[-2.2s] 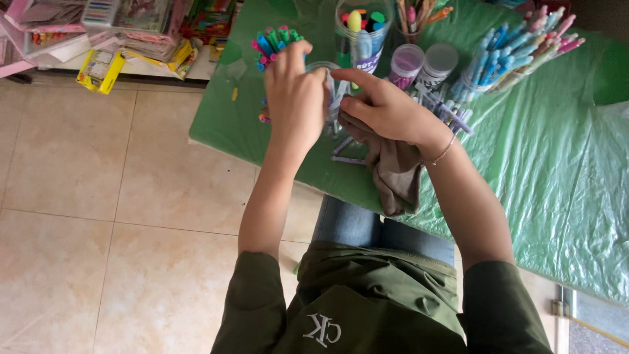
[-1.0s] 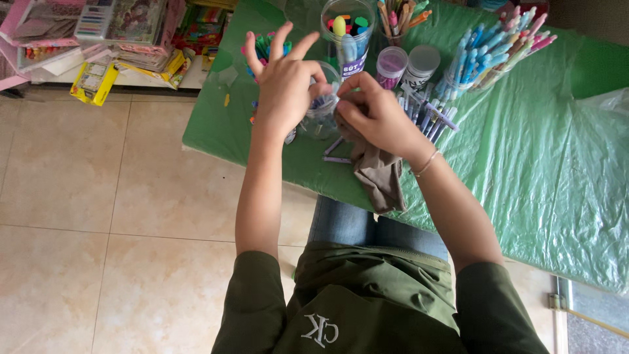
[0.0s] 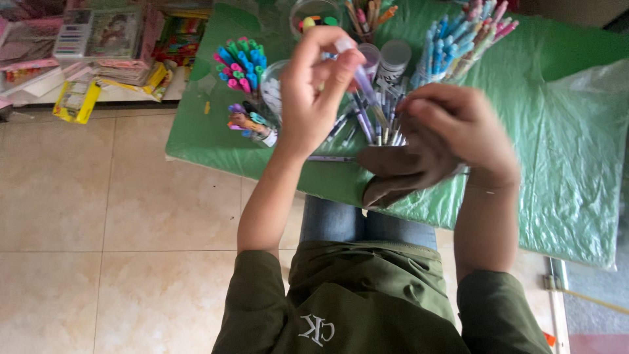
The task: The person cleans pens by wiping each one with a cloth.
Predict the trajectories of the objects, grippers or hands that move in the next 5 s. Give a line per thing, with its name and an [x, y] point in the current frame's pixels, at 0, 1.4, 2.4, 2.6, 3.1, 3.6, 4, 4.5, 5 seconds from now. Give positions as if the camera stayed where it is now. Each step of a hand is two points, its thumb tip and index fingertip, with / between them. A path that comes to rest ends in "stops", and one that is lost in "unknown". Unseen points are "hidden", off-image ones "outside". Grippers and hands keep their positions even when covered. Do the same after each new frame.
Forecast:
brown cloth: [415, 159] [435, 175] [431, 178] [428, 178] [429, 181] [421, 179] [423, 169] stops
purple pen with clear cap: [366, 87] [403, 111] [408, 115] [393, 117] [395, 115] [413, 116] [371, 101] [402, 127] [406, 125]
left hand: [354, 55]/[347, 43] [397, 94]/[399, 97] [406, 106]/[404, 116] [383, 93]/[388, 100] [382, 90]/[393, 99] [411, 112]/[419, 115] [358, 84]/[374, 84] [411, 120]/[407, 138] [412, 121]/[410, 136]
right hand: [414, 108]/[405, 108] [407, 138]/[407, 154] [409, 129]/[401, 142] [400, 137]/[397, 147] [406, 137]/[404, 152] [416, 126]/[404, 138] [433, 120]/[419, 128] [429, 122]/[428, 107] [429, 120]/[436, 112]

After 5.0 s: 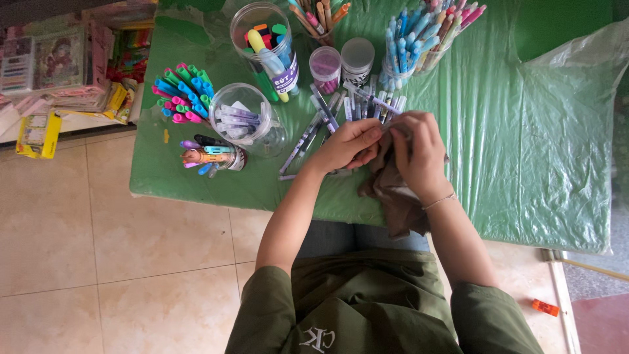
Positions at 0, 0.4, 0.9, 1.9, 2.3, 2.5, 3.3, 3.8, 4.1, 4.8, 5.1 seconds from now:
brown cloth: [395, 184] [398, 180] [399, 181] [397, 180] [398, 178] [391, 183] [313, 184] [316, 176] [368, 164] [368, 182] [371, 188]
purple pen with clear cap: [371, 136] [377, 139] [373, 139] [364, 140] [355, 107] [350, 115] hidden hidden hidden hidden [367, 120]
purple pen with clear cap: hidden hidden hidden hidden hidden hidden hidden hidden [292, 138] [374, 122] [367, 126]
left hand: [377, 131]/[378, 144] [378, 137]/[374, 149] [383, 139]/[379, 140] [384, 138]/[385, 135] [356, 110]/[356, 85] [354, 114]/[353, 88] [215, 115]/[216, 110] [220, 90]/[212, 89] [261, 97]/[265, 87] [373, 110]/[368, 111] [355, 106]/[358, 107]
right hand: [395, 129]/[400, 121] [400, 128]/[391, 127] [397, 127]/[388, 128] [395, 121]/[391, 125] [406, 106]/[398, 117] [381, 117]/[376, 118] [241, 137]/[227, 111] [278, 134]/[268, 104] [358, 132]/[351, 106] [370, 138]/[376, 138] [373, 143]/[368, 155]

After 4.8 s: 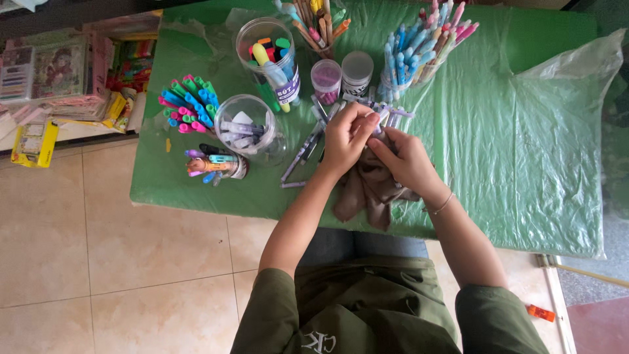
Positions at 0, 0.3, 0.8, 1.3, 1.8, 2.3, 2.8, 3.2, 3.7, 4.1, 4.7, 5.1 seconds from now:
brown cloth: [371, 187] [374, 193] [370, 195] [374, 195] [375, 198] [390, 171] [387, 182] [384, 189] [391, 169] [386, 173] [383, 176] [383, 178]
purple pen with clear cap: [377, 129] [371, 132] [356, 130] [359, 130] [365, 123] [383, 126] [382, 125] [382, 124] [381, 123] [386, 130] [393, 130] [388, 127]
left hand: [376, 117]/[371, 118] [359, 113]/[362, 114] [335, 102]/[340, 105] [343, 105]/[350, 107] [360, 117]/[373, 116] [377, 130]/[391, 129] [392, 147]/[395, 135] [394, 150]/[396, 141] [375, 124]/[380, 118] [380, 137]/[386, 124] [375, 134]/[384, 121] [377, 141]/[385, 129]
right hand: [374, 144]/[379, 144] [377, 149]/[372, 161] [369, 153]/[357, 158] [372, 155]/[360, 157] [379, 156]/[366, 156] [435, 110]/[428, 111] [418, 116]/[408, 125] [417, 115]/[408, 126] [443, 113]/[421, 115] [426, 113]/[416, 115] [418, 133]/[402, 109] [420, 125]/[408, 125]

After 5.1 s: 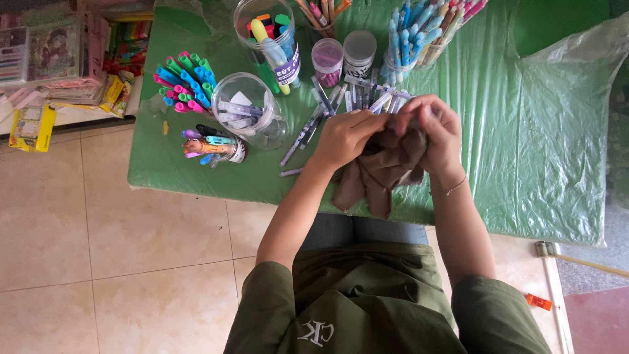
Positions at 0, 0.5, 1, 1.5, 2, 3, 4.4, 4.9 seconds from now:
brown cloth: [383, 164] [384, 159] [375, 182] [397, 186] [392, 183] [290, 174] [393, 166] [391, 167]
purple pen with clear cap: [389, 112] [384, 109] [378, 114] [356, 115] [346, 106] hidden hidden hidden
left hand: [377, 127]/[386, 114] [374, 112]/[385, 108] [365, 111]/[368, 104] [334, 92]/[349, 99] [352, 95]/[339, 83] [223, 101]/[217, 101] [374, 123]/[370, 107] [371, 120]/[366, 106]
right hand: [422, 108]/[410, 109] [439, 94]/[420, 92] [378, 120]/[374, 116] [390, 148]/[394, 152] [397, 137]/[387, 124] [241, 119]/[226, 104] [380, 121]/[379, 113] [378, 120]/[377, 115]

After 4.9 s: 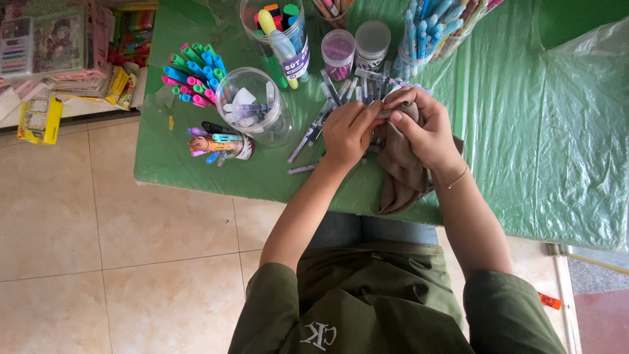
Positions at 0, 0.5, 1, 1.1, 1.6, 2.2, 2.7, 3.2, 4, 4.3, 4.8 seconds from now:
brown cloth: [403, 165] [401, 166] [404, 161] [406, 160] [404, 179] [405, 185] [399, 178] [402, 183] [399, 181] [397, 177] [396, 175]
purple pen with clear cap: [381, 115] [378, 117] [352, 125] [359, 132] [370, 118] [374, 119] [378, 117] [344, 111] [348, 108] [368, 109] [339, 101]
left hand: [383, 116]/[379, 101] [382, 117]/[378, 102] [356, 120]/[368, 107] [353, 111]/[368, 110] [367, 113]/[373, 105] [378, 120]/[377, 114] [372, 115]/[375, 117] [323, 90]/[331, 90] [337, 92]/[340, 94] [357, 99]/[367, 104] [321, 82]/[330, 92]
right hand: [391, 116]/[390, 110] [391, 114]/[390, 107] [414, 102]/[417, 86] [424, 95]/[426, 79] [369, 132]/[379, 104] [369, 132]/[379, 121] [375, 125]/[367, 127] [362, 139]/[364, 151] [367, 131]/[368, 147] [372, 125]/[367, 142] [369, 130]/[368, 139]

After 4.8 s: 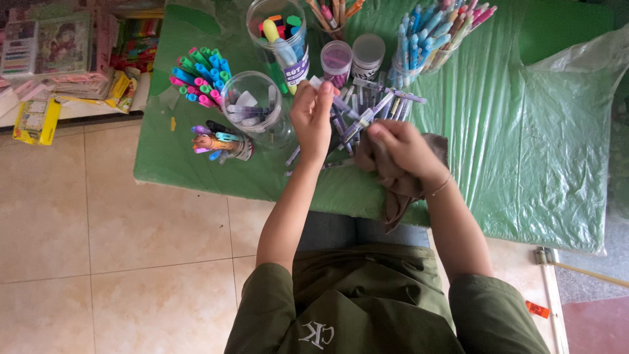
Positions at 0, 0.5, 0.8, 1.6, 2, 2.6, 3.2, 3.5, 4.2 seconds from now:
brown cloth: [396, 177] [403, 153] [362, 159] [322, 161] [388, 162] [409, 168] [411, 169] [409, 169] [412, 160]
purple pen with clear cap: [342, 105] [340, 88] hidden hidden hidden hidden hidden hidden hidden
purple pen with clear cap: hidden hidden hidden hidden [323, 101] [396, 123] [392, 125] [389, 122] [367, 121]
left hand: [326, 86]/[334, 97] [351, 80]/[338, 95] [334, 93]/[323, 98] [274, 91]/[266, 88] [329, 86]/[325, 75] [396, 130]/[397, 114] [393, 128]/[394, 111] [391, 127]/[390, 111] [380, 130]/[376, 114]
right hand: [371, 133]/[369, 143] [446, 87]/[423, 101] [353, 87]/[352, 102] [286, 87]/[272, 91] [398, 78]/[391, 94] [405, 122]/[404, 117] [401, 116]/[404, 121] [401, 116]/[401, 117] [419, 104]/[420, 103]

